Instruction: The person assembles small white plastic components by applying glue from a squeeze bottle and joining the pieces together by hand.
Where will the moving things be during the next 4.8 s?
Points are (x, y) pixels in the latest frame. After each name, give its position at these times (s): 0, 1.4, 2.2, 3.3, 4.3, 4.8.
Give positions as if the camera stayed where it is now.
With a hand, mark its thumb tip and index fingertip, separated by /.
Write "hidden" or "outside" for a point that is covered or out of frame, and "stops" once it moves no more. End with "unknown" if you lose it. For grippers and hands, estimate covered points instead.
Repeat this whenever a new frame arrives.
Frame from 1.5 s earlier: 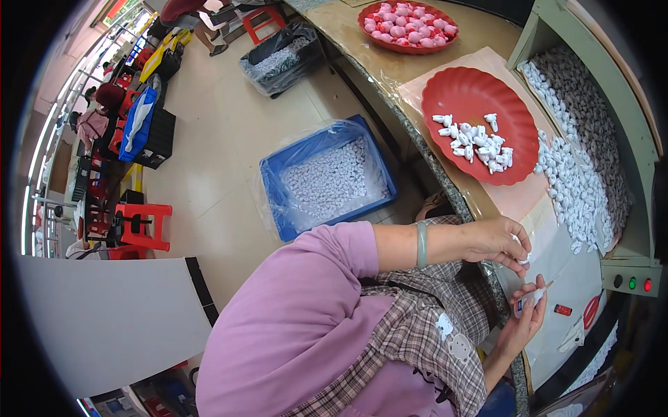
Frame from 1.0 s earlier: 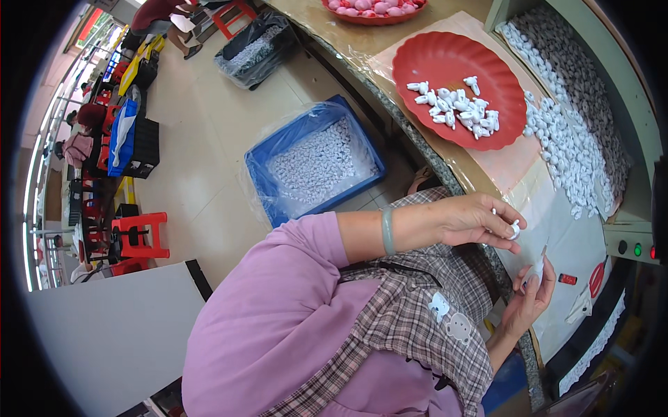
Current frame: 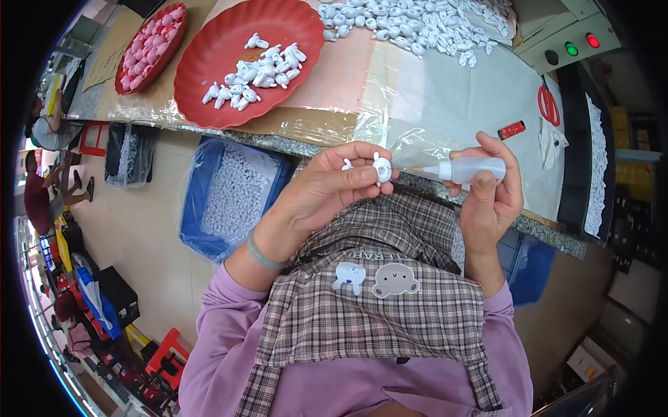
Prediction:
translucent glue squeeze bottle: (472, 170) (459, 184) (447, 198) (485, 66) (445, 167) (432, 186)
assembled white plastic figure: (348, 165) (348, 170) (341, 166) (332, 157) (340, 163) (339, 173)
round white plastic figure body: (382, 169) (382, 178) (373, 170) (367, 159) (378, 160) (379, 169)
small elongated white plastic piece: hidden hidden hidden (464, 59) (399, 162) (392, 174)
left hand: (372, 169)/(388, 155) (372, 176)/(385, 163) (370, 172)/(371, 158) (359, 159)/(369, 147) (373, 165)/(381, 149) (377, 178)/(382, 158)
right hand: (487, 172)/(481, 133) (465, 192)/(470, 152) (431, 209)/(457, 171) (470, 70)/(477, 62) (414, 160)/(407, 154) (401, 175)/(396, 164)

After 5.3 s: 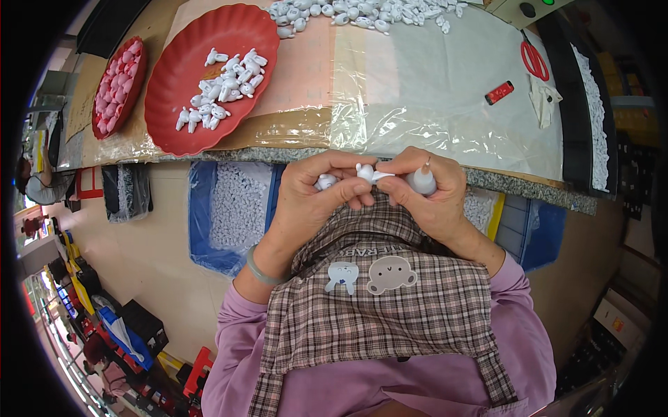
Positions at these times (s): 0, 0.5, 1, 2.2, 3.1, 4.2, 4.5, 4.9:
translucent glue squeeze bottle: (423, 180) (428, 202) (426, 187) (458, 158) (438, 166) (464, 145) (482, 146) (475, 160)
assembled white plastic figure: (326, 181) (335, 203) (339, 188) hidden hidden (343, 174) (343, 178) (343, 181)
round white plastic figure body: (365, 172) (373, 198) (375, 180) (376, 46) (375, 131) (354, 139) (354, 145) (354, 147)
small elongated white plastic piece: (381, 176) (386, 200) (390, 182) hidden hidden hidden hidden hidden
round white plastic figure body: hidden hidden hidden (398, 45) (409, 130) (385, 140) (384, 146) (386, 149)
left hand: (366, 185)/(370, 158) (378, 208)/(381, 183) (375, 191)/(380, 170) (392, 50)/(391, 39) (406, 135)/(415, 125) (372, 141)/(388, 121) (372, 144)/(389, 130) (371, 148)/(391, 136)
right hand: (385, 181)/(383, 169) (388, 205)/(389, 195) (390, 188)/(389, 176) (427, 152)/(424, 142) (420, 147)/(421, 140) (450, 150)/(458, 124) (482, 149)/(486, 107) (485, 166)/(484, 117)

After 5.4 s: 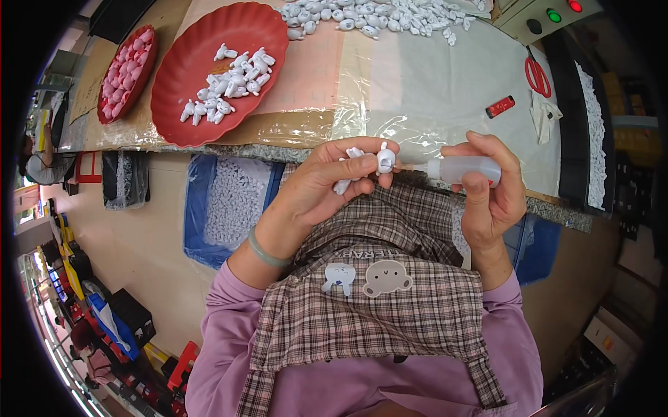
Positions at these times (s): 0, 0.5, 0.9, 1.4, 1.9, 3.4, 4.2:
translucent glue squeeze bottle: (464, 170) (466, 174) (459, 182) (482, 123) (440, 45) (452, 42) (483, 112)
assembled white plastic figure: (341, 186) (340, 185) (337, 182) (332, 179) (326, 180) (326, 177) (335, 189)
round white plastic figure body: (355, 153) (356, 150) (347, 146) (343, 144) (336, 144) (336, 144) (345, 155)
round white plastic figure body: (386, 160) (384, 161) (377, 157) (373, 154) (365, 153) (361, 156) (371, 166)
bunch of small white plastic pieces: hidden hidden hidden (418, 11) (418, 11) (424, 43) (433, 73)
left hand: (373, 159)/(392, 147) (371, 159)/(386, 150) (367, 157)/(378, 145) (362, 154)/(372, 143) (356, 154)/(366, 144) (354, 155)/(362, 149) (362, 166)/(370, 159)
right hand: (472, 173)/(475, 130) (470, 180)/(478, 138) (450, 189)/(470, 151) (471, 122)/(482, 101) (422, 50)/(423, 41) (442, 46)/(429, 33) (467, 108)/(476, 102)

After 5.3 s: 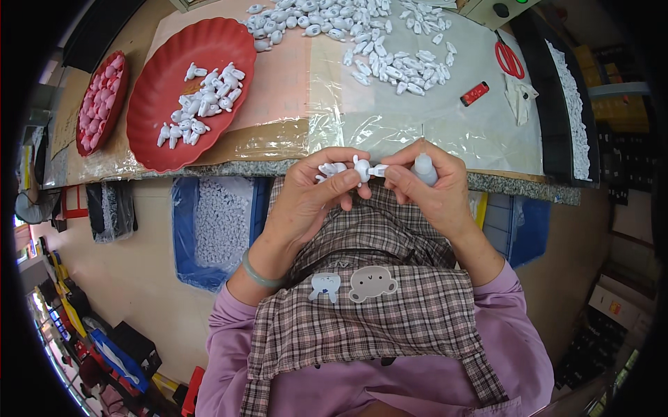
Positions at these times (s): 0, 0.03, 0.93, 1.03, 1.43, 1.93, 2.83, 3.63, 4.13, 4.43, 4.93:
translucent glue squeeze bottle: (424, 169) (424, 170) (416, 189) (415, 187) (418, 173) (426, 173) (433, 174) (443, 156) (455, 159) (451, 174) (447, 176)
assembled white plastic figure: (320, 177) (320, 178) (324, 186) (324, 184) (314, 193) hidden hidden hidden hidden hidden hidden
round white plastic figure body: (333, 168) (334, 168) (336, 180) (335, 178) (320, 180) hidden hidden hidden hidden hidden hidden
round white plastic figure body: (362, 169) (363, 170) (366, 183) (366, 181) (333, 160) hidden hidden hidden hidden hidden hidden
small elongated white plastic piece: (379, 171) (379, 172) (377, 186) (377, 184) (344, 152) hidden hidden hidden hidden hidden hidden
round white plastic figure body: hidden hidden hidden hidden hidden hidden (314, 54) (366, 158) (365, 166) (367, 171) (369, 172)
left hand: (357, 171)/(365, 156) (358, 172)/(365, 157) (362, 187)/(368, 173) (361, 186)/(369, 171) (318, 143)/(339, 144) (210, 85)/(205, 74) (313, 58)/(316, 40) (360, 164)/(372, 140) (355, 169)/(370, 151) (355, 174)/(369, 156) (357, 175)/(372, 158)
right hand: (389, 171)/(388, 164) (389, 171)/(388, 165) (384, 188)/(382, 183) (383, 186)/(383, 180) (387, 171)/(382, 156) (396, 171)/(393, 162) (407, 176)/(406, 156) (430, 159)/(441, 139) (454, 162)/(456, 125) (461, 178)/(461, 129) (453, 182)/(455, 136)

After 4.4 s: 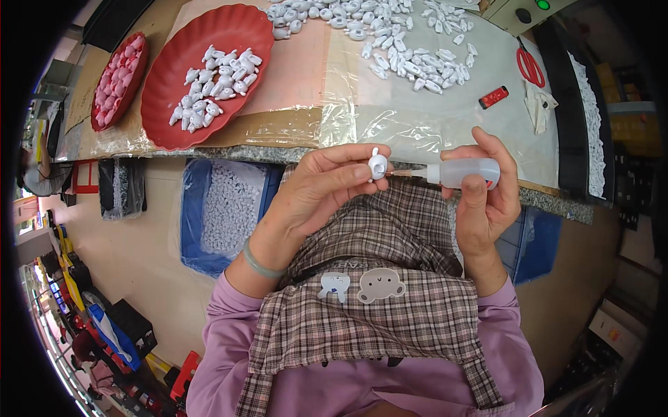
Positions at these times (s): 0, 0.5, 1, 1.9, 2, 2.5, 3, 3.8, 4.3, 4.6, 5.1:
translucent glue squeeze bottle: (464, 173) (460, 175) (461, 179) (471, 167) (482, 140) (457, 97) (447, 90) (464, 140) (437, 179) (431, 190) (431, 193)
round white plastic figure body: (378, 165) (379, 166) (378, 170) (370, 158) (365, 161) (365, 161) (363, 163) (373, 161) (380, 170) (380, 178) (380, 181)
small elongated white plastic piece: hidden hidden hidden hidden hidden hidden (432, 82) (424, 141) (395, 171) (390, 176) (393, 182)
left hand: (365, 166)/(381, 149) (367, 168)/(384, 152) (368, 170)/(379, 157) (364, 162)/(369, 148) (357, 164)/(364, 148) (352, 161)/(371, 140) (344, 158)/(373, 142) (369, 167)/(379, 148) (382, 184)/(388, 157) (379, 189)/(387, 163) (378, 192)/(386, 168)
right hand: (474, 177)/(477, 128) (466, 180)/(470, 134) (464, 188)/(476, 141) (460, 171)/(480, 140) (468, 136)/(486, 113) (443, 94)/(448, 80) (444, 91)/(446, 80) (433, 139)/(427, 131) (402, 173)/(402, 163) (395, 180)/(397, 172) (396, 184)/(403, 176)

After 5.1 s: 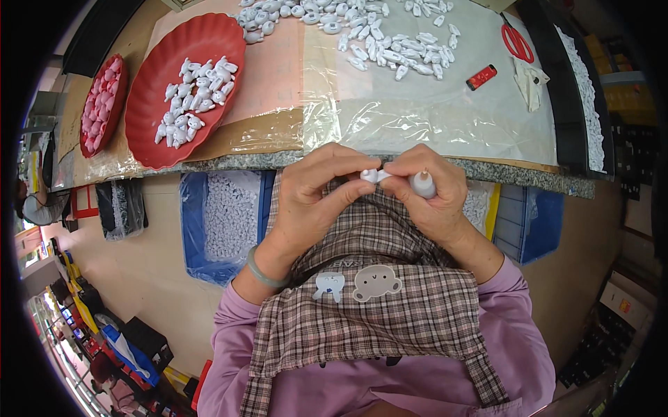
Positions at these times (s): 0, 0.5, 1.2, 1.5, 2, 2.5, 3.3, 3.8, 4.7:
translucent glue squeeze bottle: (423, 183) (424, 188) (438, 160) (439, 161) (439, 149) (467, 133) (474, 144) (473, 152) (463, 162)
round white plastic figure body: (368, 176) (374, 179) hidden hidden hidden (334, 141) (338, 161) (339, 166) (340, 167)
round white plastic figure body: hidden hidden (330, 26) (334, 28) (339, 68) (365, 135) (375, 158) (378, 163) (378, 164)
left hand: (367, 187)/(373, 162) (370, 188)/(377, 165) (322, 28)/(320, 15) (334, 32)/(329, 23) (335, 72)/(346, 57) (351, 138)/(371, 122) (366, 158)/(383, 142) (365, 161)/(386, 148) (360, 162)/(384, 149)
right hand: (386, 178)/(392, 169) (387, 182)/(393, 173) (406, 156)/(409, 150) (409, 158)/(411, 154) (432, 148)/(435, 128) (467, 133)/(465, 111) (492, 137)/(477, 102) (491, 148)/(480, 105) (465, 166)/(470, 119)

